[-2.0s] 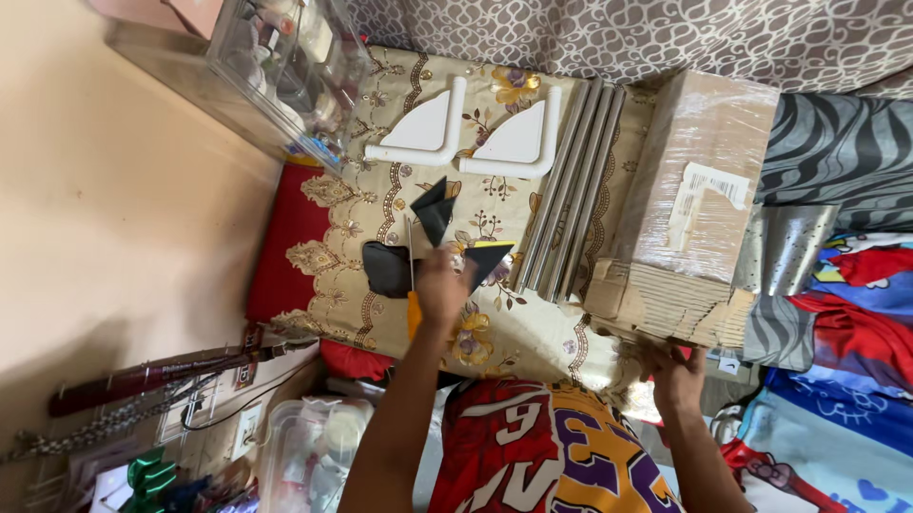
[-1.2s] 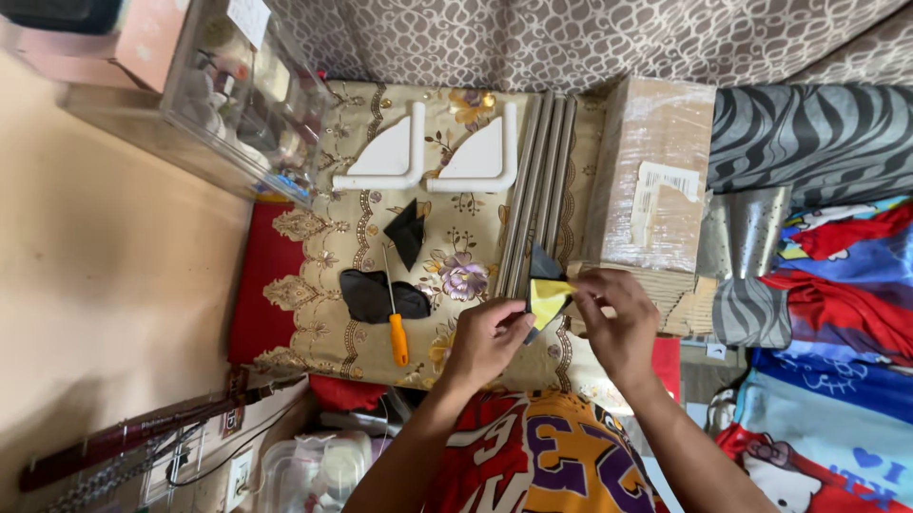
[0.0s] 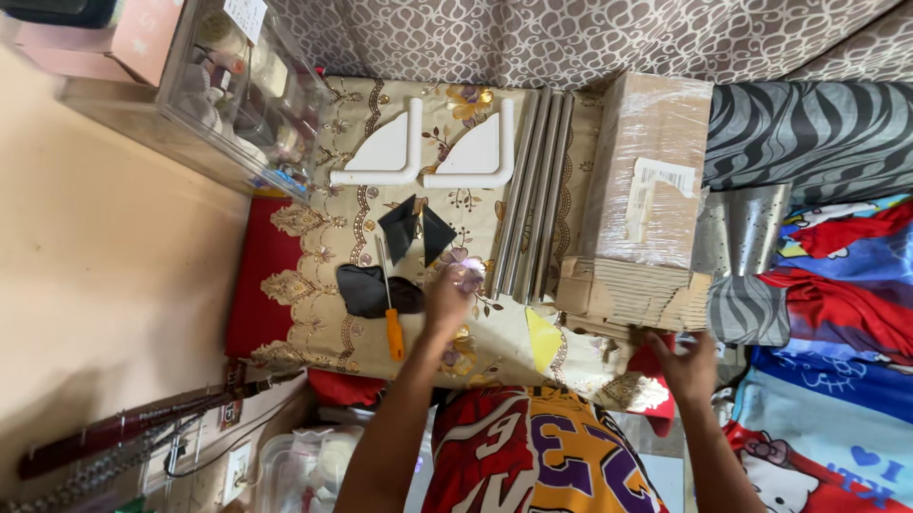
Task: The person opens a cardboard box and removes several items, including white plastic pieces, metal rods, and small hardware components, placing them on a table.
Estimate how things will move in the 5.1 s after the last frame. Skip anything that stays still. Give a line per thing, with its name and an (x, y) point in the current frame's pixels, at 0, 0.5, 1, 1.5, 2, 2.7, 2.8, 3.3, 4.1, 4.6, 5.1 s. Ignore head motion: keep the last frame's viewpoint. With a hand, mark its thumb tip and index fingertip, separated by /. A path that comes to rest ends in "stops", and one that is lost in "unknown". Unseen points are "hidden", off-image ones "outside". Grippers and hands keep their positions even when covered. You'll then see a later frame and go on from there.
cardboard box: (645, 204) (654, 207) (706, 171) (685, 153) (709, 152) (690, 153) (687, 151) (684, 148) (703, 155) (690, 152) (690, 151)
bagged blue caster wheel: hidden hidden (672, 202) hidden hidden (504, 214) (451, 216) (335, 216) stops
white paper slip: hidden hidden hidden hidden hidden (666, 226) (666, 226) (666, 226) (650, 217) (367, 245) (300, 287)
left hand: (470, 291)/(462, 264) (588, 305)/(571, 274) (639, 192)/(630, 160) (651, 211)/(662, 197) (656, 190)/(658, 184) (465, 227)/(473, 224) (424, 217)/(430, 216) (325, 224)/(313, 223) (649, 222)/(640, 224) (329, 261)/(321, 276) (361, 290)/(337, 283)
right hand: (652, 339)/(686, 328) (669, 311)/(670, 299) (745, 250)/(773, 196) (718, 245)/(783, 188) (726, 252)/(794, 202) (718, 256)/(774, 198) (713, 249)/(758, 197) (704, 241)/(758, 203) (707, 266)/(802, 219) (705, 266)/(797, 209) (698, 263)/(781, 204)

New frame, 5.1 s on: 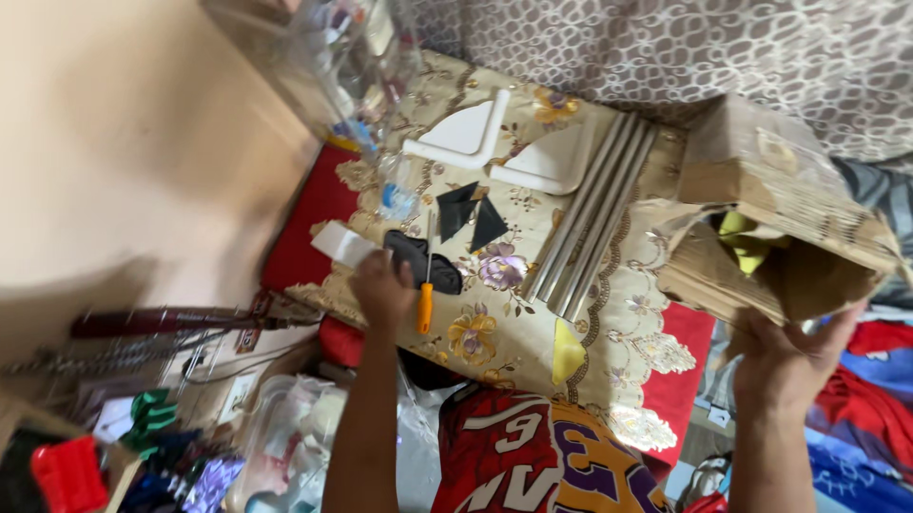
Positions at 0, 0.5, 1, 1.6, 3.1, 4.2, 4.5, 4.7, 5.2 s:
cardboard box: (770, 214) (789, 220) (822, 212) (827, 228) (803, 222) (847, 206) (842, 203) (844, 200) (853, 215)
black and yellow triangular pads: (747, 239) (747, 239) (728, 275) (699, 327) (420, 231) stops
left hand: (406, 264)/(386, 250) (575, 265)/(577, 256) (767, 218)/(766, 192) (678, 323)/(703, 325) (484, 272)/(481, 264) (763, 172)/(762, 152) (771, 158)/(777, 150) (755, 192)/(761, 167) (723, 310)/(723, 281)
right hand: (755, 320)/(856, 284) (765, 316)/(875, 291) (771, 313)/(877, 289) (796, 320)/outside (783, 305)/(871, 276) (792, 301)/(871, 271) (786, 297)/(862, 269) (790, 296)/(867, 268) (798, 318)/(906, 278)

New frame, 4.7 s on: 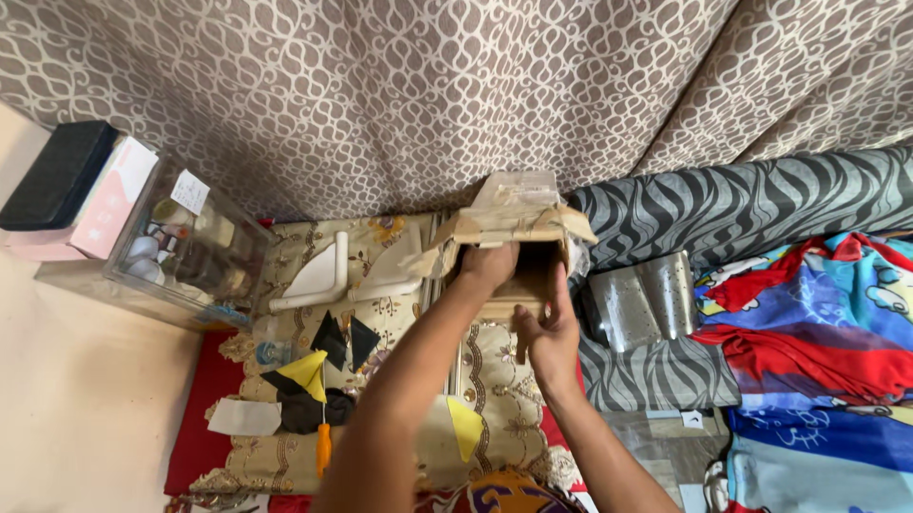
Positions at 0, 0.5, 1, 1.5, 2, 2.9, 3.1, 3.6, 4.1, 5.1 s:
cardboard box: (514, 231) (520, 239) (503, 249) (500, 247) (507, 249) (503, 228) (502, 228) (514, 248) (496, 247) (505, 246)
bagged blue caster wheel: hidden (499, 316) (416, 346) (313, 342) (308, 349) stops
small bag of screws: hidden hidden hidden hidden hidden hidden hidden (467, 317) (390, 359) (342, 402)
left hand: (514, 236)/(509, 218) (458, 348)/(449, 326) (376, 350)/(381, 366) (292, 358)/(299, 358) (295, 357)/(304, 366) (497, 226)/(486, 206) (502, 228)/(486, 209) (475, 339)/(460, 315) (389, 388)/(390, 344) (405, 336)/(398, 322)
right hand: (521, 310)/(563, 266) (536, 323)/(576, 264) (526, 317)/(566, 262) (523, 317)/(560, 267) (525, 321)/(579, 259) (501, 317)/(544, 263) (500, 314)/(545, 261) (524, 313)/(578, 258) (519, 314)/(564, 259) (525, 312)/(571, 256)

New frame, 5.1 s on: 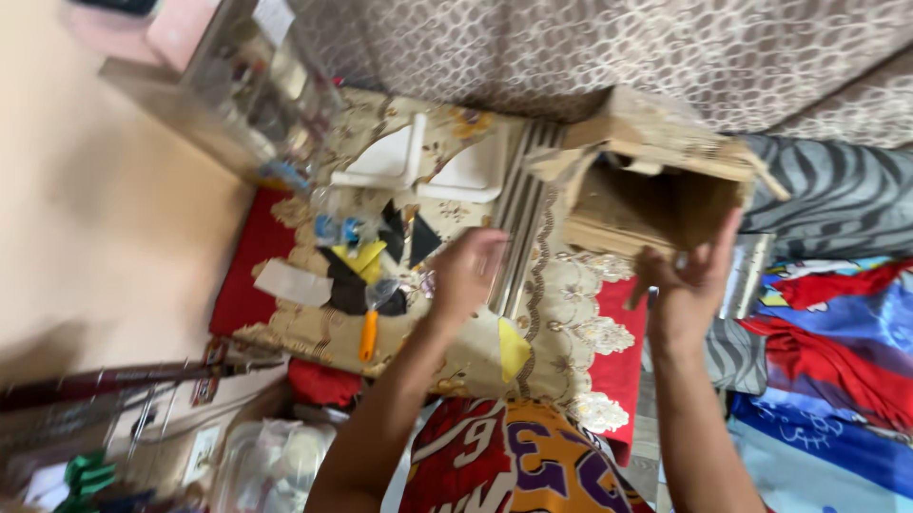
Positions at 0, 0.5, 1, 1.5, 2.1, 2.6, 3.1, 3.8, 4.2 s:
cardboard box: (656, 178) (679, 171) (680, 168) (680, 175) (659, 178) (674, 172) (679, 156) (687, 147) (686, 169)
bagged blue caster wheel: hidden hidden (635, 193) (622, 254) (490, 241) (376, 247) (382, 252) stops
bagged blue caster wheel: hidden hidden hidden (618, 156) (618, 156) (618, 156) hidden hidden (628, 249)
left hand: (504, 248)/(504, 232) (674, 140)/(679, 117) (634, 199)/(637, 177) (596, 288)/(591, 269) (466, 274)/(455, 261) (375, 255)/(362, 242) (677, 174)/(696, 146) (663, 163)/(673, 131) (610, 261)/(612, 232)
right hand: (653, 259)/(739, 212) (656, 263)/(738, 223) (661, 262)/(740, 219) (671, 271)/(767, 211) (658, 266)/(744, 219) (665, 251)/(761, 199) (658, 257)/(747, 209) (657, 247)/(737, 202) (676, 261)/(774, 213)

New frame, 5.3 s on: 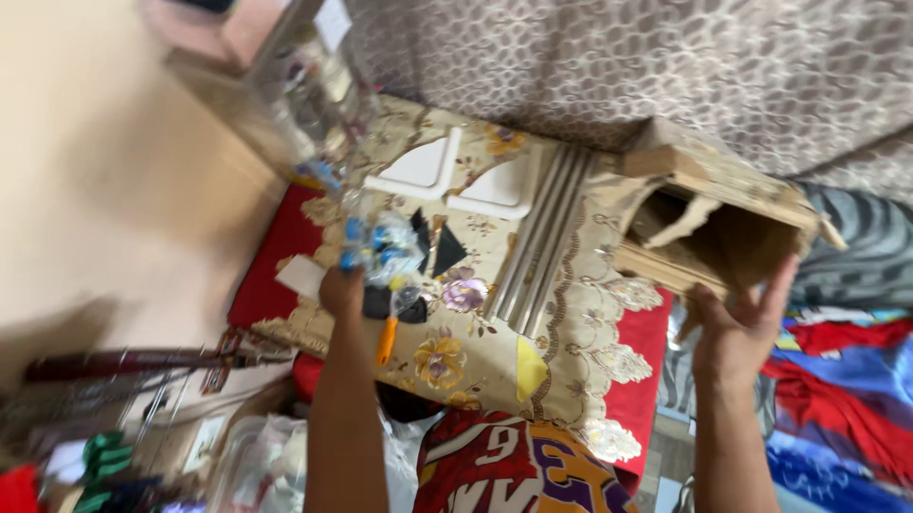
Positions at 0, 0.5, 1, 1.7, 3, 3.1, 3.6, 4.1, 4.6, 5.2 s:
cardboard box: (713, 211) (695, 213) (681, 202) (689, 206) (700, 221) (711, 218) (687, 219) (686, 221) (704, 233) (665, 266)
white plastic corner piece: hidden hidden hidden (707, 258) (450, 270) (460, 272) (473, 260) stops
white plastic corner piece: hidden hidden hidden hidden hidden hidden hidden hidden (726, 301) (533, 269)
left hand: (363, 265)/(345, 272) (635, 286)/(656, 270) (732, 195)/(748, 175) (699, 319)/(720, 295) (415, 312)/(410, 302) (427, 316)/(421, 308) (676, 285)/(688, 264) (734, 222)/(735, 205) (633, 327)/(616, 300) (473, 279)/(465, 280)
right hand: (702, 296)/(791, 260) (712, 302)/(807, 267) (705, 300)/(786, 267) (720, 302)/(814, 259) (703, 303)/(800, 261) (712, 303)/(810, 261) (719, 309)/(817, 266) (725, 319)/(819, 277) (755, 313)/(854, 268) (721, 350)/(718, 333)

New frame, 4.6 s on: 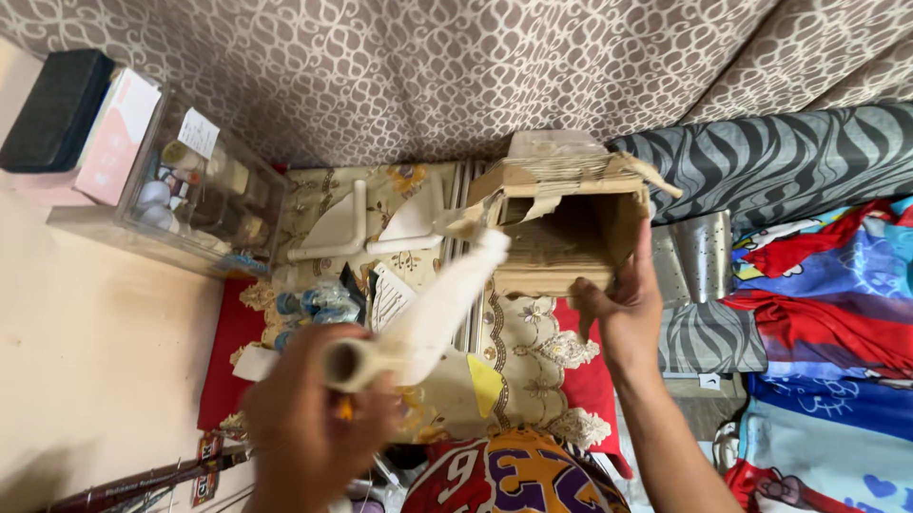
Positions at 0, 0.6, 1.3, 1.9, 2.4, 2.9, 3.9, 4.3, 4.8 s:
cardboard box: (566, 211) (572, 243) (826, 339) (709, 394) stops
yellow triangular sheet: (484, 383) (484, 383) (484, 383) (484, 383) (477, 376) (470, 369) stops
white plastic corner piece: (428, 321) (389, 309) (417, 310) (505, 291) (520, 317) (523, 301) (523, 301) (523, 301) (533, 298)
left hand: (390, 361)/(375, 341) (342, 337)/(339, 338) (360, 331)/(358, 329) (446, 324)/(452, 320) (475, 351)/(481, 329) (461, 354)/(462, 346) (329, 355)/(322, 368) (314, 363)/(312, 369) (289, 361)/(294, 352)
right hand: (581, 285)/(647, 216) (614, 315)/(612, 298) (747, 412)/(764, 403) (688, 348)/(681, 341) (573, 316)/(566, 315) (537, 358)/(527, 362) (455, 368)/(444, 322) (561, 322)/(572, 307) (563, 324)/(585, 293)

